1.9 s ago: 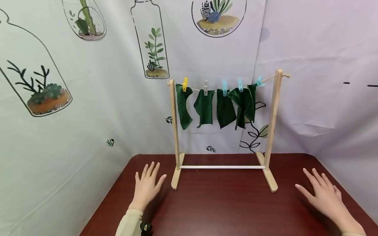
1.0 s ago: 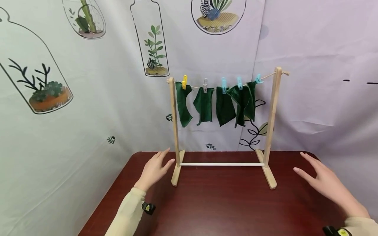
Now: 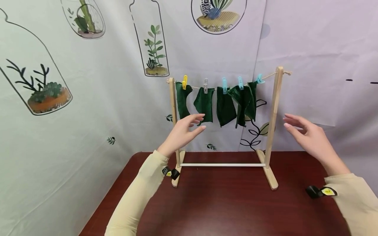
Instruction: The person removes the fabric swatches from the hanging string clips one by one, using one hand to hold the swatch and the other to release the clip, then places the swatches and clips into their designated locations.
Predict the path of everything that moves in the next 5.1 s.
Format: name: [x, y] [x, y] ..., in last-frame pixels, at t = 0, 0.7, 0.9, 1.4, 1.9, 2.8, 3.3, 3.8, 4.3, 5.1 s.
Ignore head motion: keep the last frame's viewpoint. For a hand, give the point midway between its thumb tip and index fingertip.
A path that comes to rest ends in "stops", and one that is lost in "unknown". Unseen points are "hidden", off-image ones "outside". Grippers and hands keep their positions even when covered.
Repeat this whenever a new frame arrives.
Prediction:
dark green fabric swatch: [251, 101] [251, 101] [251, 101] [251, 101] [251, 101] [252, 97] [253, 100] [252, 103] [250, 103] [246, 109]
light blue clothespin: [260, 79] [260, 79] [260, 79] [260, 79] [260, 79] [259, 79] [260, 80] [260, 81] [261, 75] [273, 70]
left hand: [203, 122] [226, 107] [233, 107] [247, 107] [251, 105] [254, 98] [254, 97] [251, 95] [249, 93] [245, 91]
right hand: [285, 121] [281, 100] [278, 93] [270, 80] [267, 74] [259, 76] [257, 77] [261, 74] [264, 68] [276, 66]

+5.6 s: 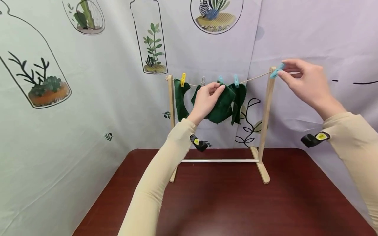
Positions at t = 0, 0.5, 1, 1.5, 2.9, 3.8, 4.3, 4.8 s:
dark green fabric swatch: [221, 104] [189, 107] [161, 109] [144, 122] [144, 164] [144, 175] [148, 177] [152, 179]
light blue clothespin: [277, 71] [289, 84] [301, 97] [313, 109] [309, 155] [308, 175] [303, 179] [293, 185]
left hand: [223, 87] [188, 90] [156, 93] [138, 107] [142, 152] [141, 164] [146, 166] [151, 168]
right hand: [281, 66] [291, 77] [303, 89] [316, 101] [311, 149] [312, 170] [306, 174] [295, 179]

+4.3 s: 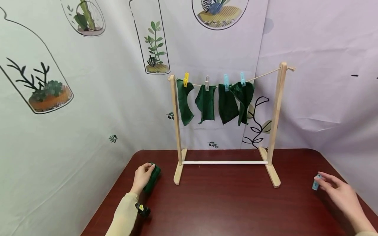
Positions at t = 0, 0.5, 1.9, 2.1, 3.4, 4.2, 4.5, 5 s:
dark green fabric swatch: [152, 179] [157, 180] [161, 182] stops
light blue clothespin: [317, 182] [306, 187] [294, 187] [294, 187] [285, 182] stops
left hand: [150, 168] [156, 170] [163, 174] stops
right hand: [320, 177] [308, 181] [293, 180] [292, 180] [284, 177] [282, 176] [282, 176] [287, 175]

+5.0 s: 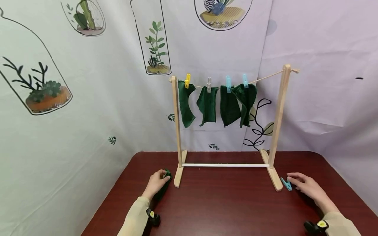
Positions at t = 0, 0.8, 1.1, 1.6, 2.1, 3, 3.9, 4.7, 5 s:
left hand: [165, 177] [164, 164] [163, 159] [166, 158] [206, 142] [237, 98] [239, 89] stops
right hand: [289, 178] [289, 168] [294, 158] [295, 149] [283, 119] [253, 76] [239, 75] [243, 75] [246, 73]

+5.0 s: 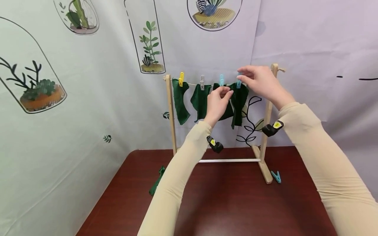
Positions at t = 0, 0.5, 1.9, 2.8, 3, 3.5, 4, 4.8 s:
dark green fabric swatch: [239, 101] [239, 105] [206, 115] [150, 131] [142, 138] [133, 153] [128, 164] [132, 174]
light blue clothespin: [239, 80] [247, 79] [275, 80] [303, 108] [305, 116] [304, 137] [301, 151] [300, 170]
left hand: [231, 89] [229, 90] [202, 96] [140, 110] [129, 119] [120, 135] [116, 147] [122, 160]
right hand: [237, 73] [244, 67] [278, 67] [309, 96] [311, 107] [308, 129] [304, 145] [302, 163]

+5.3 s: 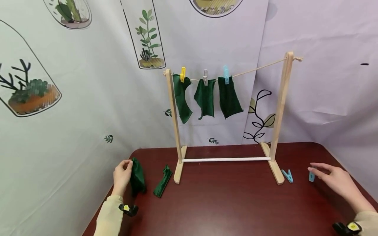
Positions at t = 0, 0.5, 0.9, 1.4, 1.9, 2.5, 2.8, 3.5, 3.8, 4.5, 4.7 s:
dark green fabric swatch: [138, 177] [141, 177] [143, 178] [145, 178] stops
light blue clothespin: [312, 176] [308, 178] [309, 179] [305, 177] stops
left hand: [127, 163] [131, 162] [136, 164] [139, 166] [143, 169] [143, 170] [143, 171] [143, 171] [143, 171] [139, 170] [136, 170]
right hand: [312, 167] [307, 170] [305, 169] [301, 168] [300, 169] [299, 169] [299, 169] [299, 169] [299, 170] [301, 170] [306, 167]

